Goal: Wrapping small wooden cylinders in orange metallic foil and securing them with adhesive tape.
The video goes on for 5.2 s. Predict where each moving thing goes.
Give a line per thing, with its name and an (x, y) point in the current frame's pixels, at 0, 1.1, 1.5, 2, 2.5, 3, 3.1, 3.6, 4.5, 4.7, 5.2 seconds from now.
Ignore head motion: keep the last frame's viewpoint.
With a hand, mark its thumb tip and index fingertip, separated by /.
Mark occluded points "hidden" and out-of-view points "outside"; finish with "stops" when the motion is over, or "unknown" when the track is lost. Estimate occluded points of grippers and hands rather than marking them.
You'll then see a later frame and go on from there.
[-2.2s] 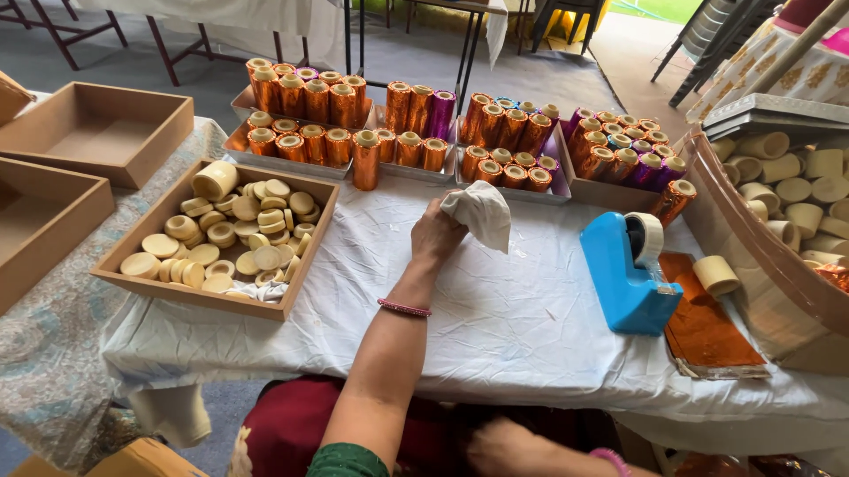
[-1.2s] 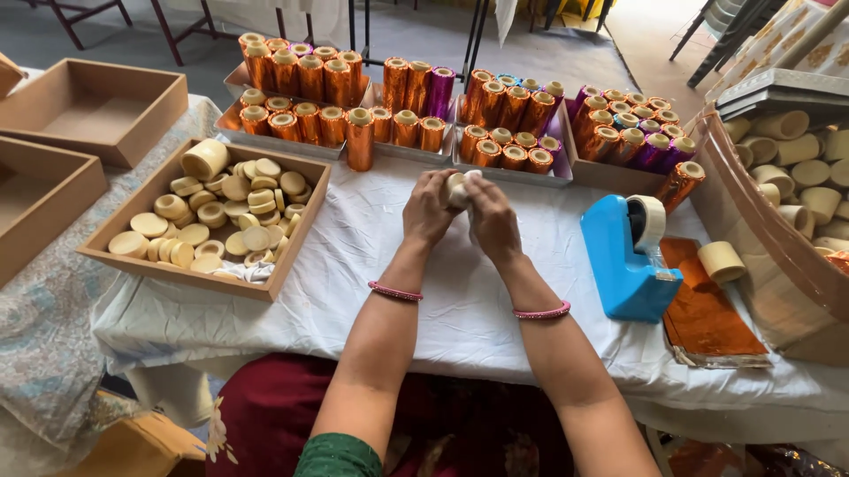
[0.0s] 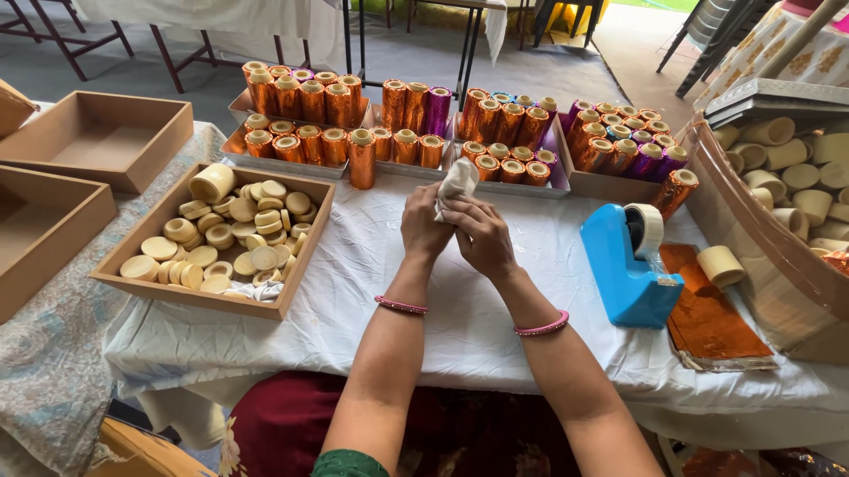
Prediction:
white cloth rag: (456, 186) (464, 242) (447, 198) (480, 196) (458, 188) (469, 193) (473, 192) (455, 214) (467, 204) (459, 215) (466, 217)
left hand: (458, 207)/(444, 186) (455, 195)/(442, 197) (439, 190)/(449, 205) (460, 189)/(448, 201) (449, 188)/(435, 187) (447, 181)/(441, 187) (451, 189)/(441, 195) (437, 201)/(450, 197) (451, 194)/(438, 189) (430, 180)/(433, 194) (450, 186)/(448, 188)
right hand: (459, 217)/(448, 206) (469, 223)/(459, 212) (467, 213)/(460, 192) (473, 213)/(472, 200) (468, 201)/(462, 182) (476, 204)/(473, 195) (475, 200)/(477, 185) (462, 215)/(458, 195) (467, 209)/(470, 192) (468, 214)/(462, 192) (467, 213)/(467, 200)

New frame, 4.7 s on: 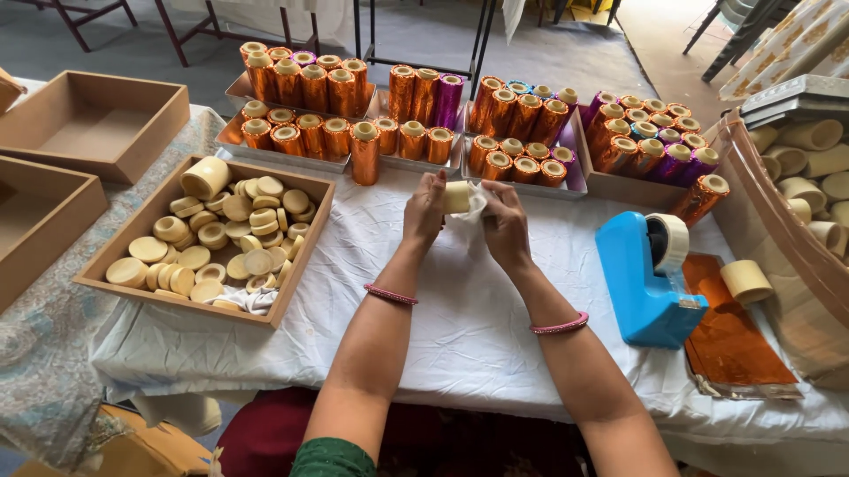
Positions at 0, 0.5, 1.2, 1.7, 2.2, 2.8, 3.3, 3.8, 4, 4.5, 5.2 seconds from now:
white cloth rag: (472, 212) (479, 214) (463, 192) (457, 197) (467, 223) (460, 212) (459, 201) (469, 223) (464, 195) (471, 223) (461, 194)
small wooden cylinder: (456, 197) (468, 210) (449, 209) (450, 213) (458, 207) (454, 210) (455, 212) (459, 209) (456, 205) (461, 209) (453, 196)
left hand: (443, 175)/(446, 189) (464, 184)/(462, 184) (432, 176)/(443, 182) (439, 181)/(447, 185) (450, 175)/(448, 190) (453, 183)/(449, 194) (450, 180)/(447, 191) (454, 178)/(447, 188) (451, 176)/(451, 189) (455, 178)/(452, 187) (444, 171)/(443, 182)
right hand: (481, 212)/(476, 189) (480, 209)/(480, 196) (463, 213)/(453, 192) (464, 210)/(454, 193) (471, 205)/(465, 191) (473, 210)/(462, 190) (472, 209)/(461, 191) (473, 209)/(467, 192) (473, 207)/(465, 189) (472, 209)/(468, 192) (465, 215)/(460, 201)

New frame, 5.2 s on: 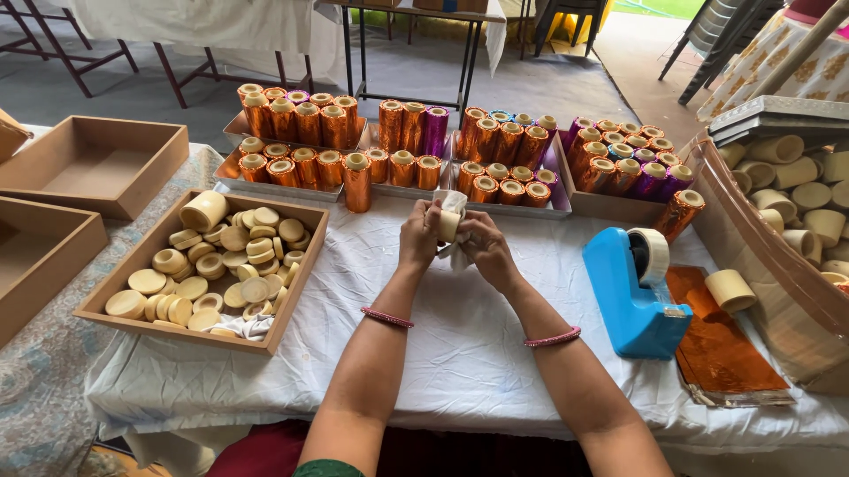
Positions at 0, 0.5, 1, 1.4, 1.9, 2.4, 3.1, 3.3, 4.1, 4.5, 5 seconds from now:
white cloth rag: (455, 223) (449, 228) (441, 216) (465, 241) (449, 230) (466, 238) (469, 240) (464, 237) (466, 237) (466, 226) (483, 246)
small wooden cylinder: (447, 225) (443, 226) hidden hidden hidden hidden hidden hidden hidden (466, 223) (434, 228)
left hand: (437, 201)/(437, 212) (425, 202)/(434, 212) (429, 203)/(435, 211) (455, 213)/(452, 222) (446, 212)/(462, 227) (452, 211)/(450, 219) (459, 215)/(455, 221) (452, 211)/(453, 226) (456, 210)/(455, 222) (446, 209)/(452, 213) (441, 228)/(421, 214)
right hand: (459, 243)/(454, 229) (456, 237)/(453, 223) (444, 238)/(444, 214) (472, 220)/(463, 220) (451, 240)/(453, 221) (471, 216)/(463, 219) (476, 218)/(464, 223) (464, 226)/(465, 220) (468, 225)/(470, 217) (468, 227)/(470, 213) (542, 251)/(559, 227)

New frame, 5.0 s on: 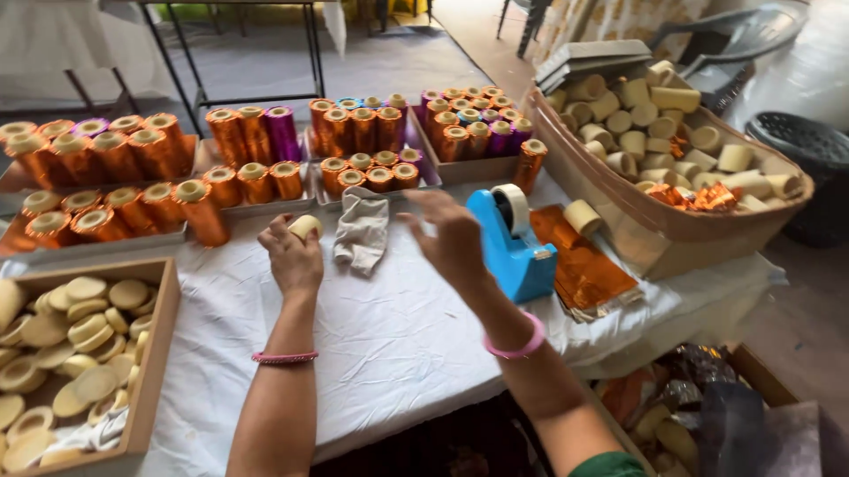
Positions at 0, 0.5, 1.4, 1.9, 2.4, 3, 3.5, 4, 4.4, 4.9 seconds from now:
orange and silver foil sheet: (584, 262) (572, 252) (575, 254) (574, 253) (576, 251) (577, 251) (577, 252) (571, 251) stops
left hand: (312, 227)/(285, 219) (324, 242)/(296, 228) stops
right hand: (406, 222)/(414, 195) (564, 284)/(566, 268) (569, 278)/(567, 269) (577, 279)/(573, 274) (578, 276)/(575, 272) (581, 294)/(579, 278) (586, 280)/(577, 272) (584, 271)/(587, 269) (586, 275)/(587, 258) (583, 264)/(588, 264)

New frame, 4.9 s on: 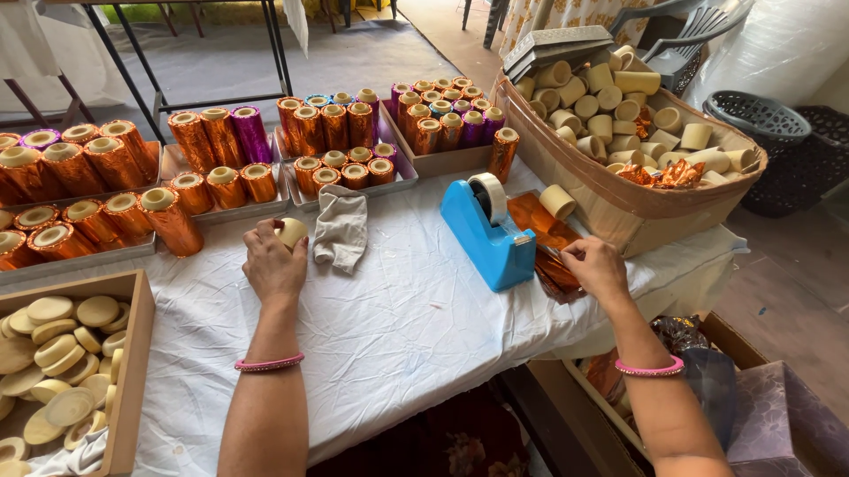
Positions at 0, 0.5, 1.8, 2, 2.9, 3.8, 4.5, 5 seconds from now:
small wooden cylinder: (291, 233) (290, 233) (224, 213) (196, 223) (297, 236) (284, 243) (304, 251) (305, 257)
orange and silver foil sheet: (549, 238) (546, 232) (282, 227) (309, 242) (313, 242) (303, 288) (314, 270) (311, 268)
left hand: (306, 239)/(276, 225) (306, 239)/(275, 225) (220, 221)/(218, 212) (197, 216)/(170, 224) (293, 227)/(276, 213) (281, 226)/(266, 231) (311, 262)/(295, 233) (314, 273)/(303, 237)
right hand: (562, 253)/(567, 252) (566, 229)/(568, 226) (311, 206)/(310, 197) (325, 222)/(328, 213) (337, 185)/(321, 200) (308, 257)/(290, 209) (327, 234)/(315, 212) (316, 224)/(324, 206)

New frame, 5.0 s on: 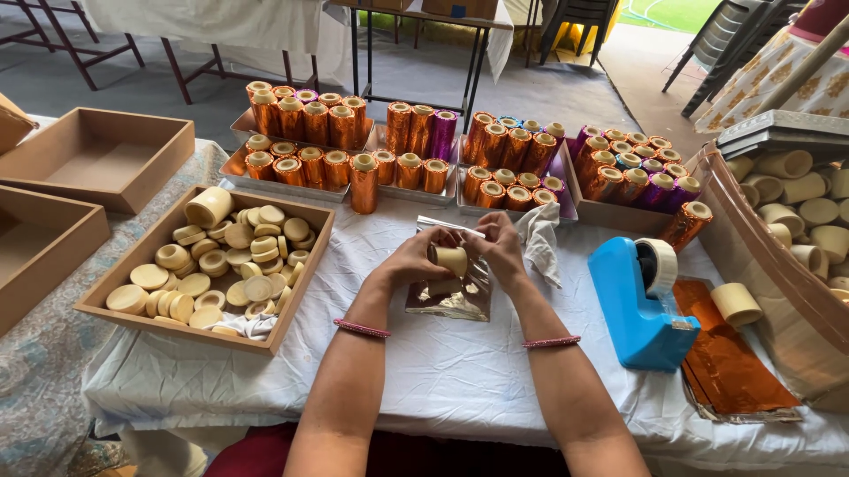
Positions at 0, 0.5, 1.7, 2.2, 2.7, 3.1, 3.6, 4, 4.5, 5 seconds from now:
white cloth rag: (540, 240) (540, 240) (451, 227) (439, 229) (454, 220) (444, 229) (512, 204) (522, 218) stops
small wooden cylinder: (450, 260) (450, 259) hidden hidden (437, 225) (447, 235) (459, 247) (461, 252) (463, 247) (451, 246)
orange and silver foil sheet: (450, 272) (452, 274) (457, 280) (457, 280) (457, 280) (457, 280) (457, 280) (457, 280) (458, 272) (456, 243)
left hand: (453, 277)/(454, 242) (455, 275)/(455, 241) (450, 257)/(433, 197) (441, 237)/(413, 196) (454, 231)/(439, 201) (453, 229)/(455, 218) (455, 264)/(450, 234) (456, 267)/(454, 237) (460, 261)/(455, 240) (459, 264)/(460, 241)
right hand: (468, 236)/(480, 222) (480, 224)/(509, 204) (443, 240)/(447, 235) (454, 238)/(451, 218) (469, 221)/(470, 218) (460, 224)/(465, 217) (507, 222)/(511, 203) (480, 243)/(483, 249) (469, 304)/(473, 293) (472, 233)/(475, 229)

